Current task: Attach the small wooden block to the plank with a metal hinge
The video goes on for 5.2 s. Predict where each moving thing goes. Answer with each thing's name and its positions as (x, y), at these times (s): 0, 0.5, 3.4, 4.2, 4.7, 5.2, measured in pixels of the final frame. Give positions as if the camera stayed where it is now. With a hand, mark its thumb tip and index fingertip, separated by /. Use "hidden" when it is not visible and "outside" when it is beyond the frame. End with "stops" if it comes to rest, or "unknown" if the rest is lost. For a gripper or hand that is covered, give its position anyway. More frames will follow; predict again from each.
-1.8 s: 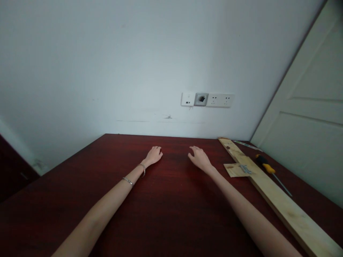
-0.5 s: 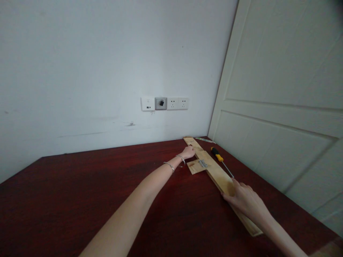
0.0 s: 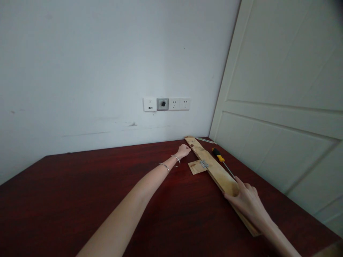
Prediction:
wooden plank with hinged block: (214, 168) (211, 167) (139, 190) stops
yellow and black screwdriver: (221, 158) (221, 158) (221, 158) (219, 157) (219, 155) (194, 137)
left hand: (190, 150)/(191, 154) (186, 143)/(184, 146) (140, 153)/(139, 151) (127, 157)/(127, 158) (125, 159)/(127, 159) unknown
right hand: (227, 191)/(236, 178) (224, 192)/(235, 175) (125, 222)/(139, 209) unknown

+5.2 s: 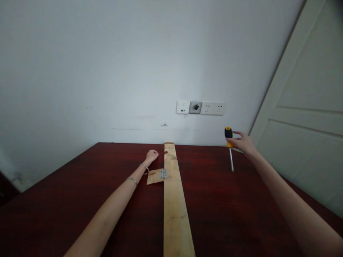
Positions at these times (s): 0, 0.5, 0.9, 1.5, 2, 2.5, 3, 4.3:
yellow and black screwdriver: (229, 143) (180, 139) (171, 143) (170, 145) (169, 147) stops
right hand: (226, 139)/(232, 133) (181, 137)/(190, 120) (172, 142)/(176, 126) (171, 145)/(174, 128) stops

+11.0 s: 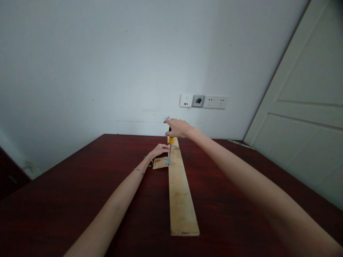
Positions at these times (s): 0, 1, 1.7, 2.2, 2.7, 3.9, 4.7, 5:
left hand: (171, 152)/(171, 150) (160, 171)/(165, 156) (160, 171)/(166, 160) stops

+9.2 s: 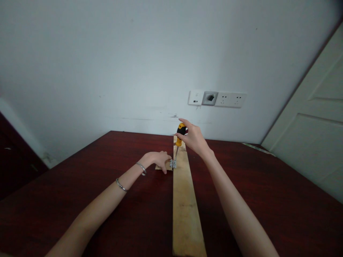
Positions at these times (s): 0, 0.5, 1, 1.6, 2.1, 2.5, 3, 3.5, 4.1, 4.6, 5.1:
yellow and black screwdriver: (179, 141) (193, 135) (188, 155) (185, 158) stops
small metal screw: hidden hidden hidden (174, 165) (174, 165) (175, 165) (175, 163) (175, 160) (169, 147) hidden hidden
left hand: (164, 175)/(171, 161) (165, 175)/(171, 161) (173, 161)/(173, 161) (172, 161)/(172, 163) (173, 161)/(172, 162) (173, 161)/(173, 162) (173, 162)/(174, 162) (173, 159)/(175, 159) (166, 149)/(168, 148) (117, 151)/(118, 152) (105, 158)/(104, 160)
right hand: (177, 133)/(178, 119) (192, 125)/(197, 118) (185, 145)/(185, 143) (182, 148)/(182, 148) stops

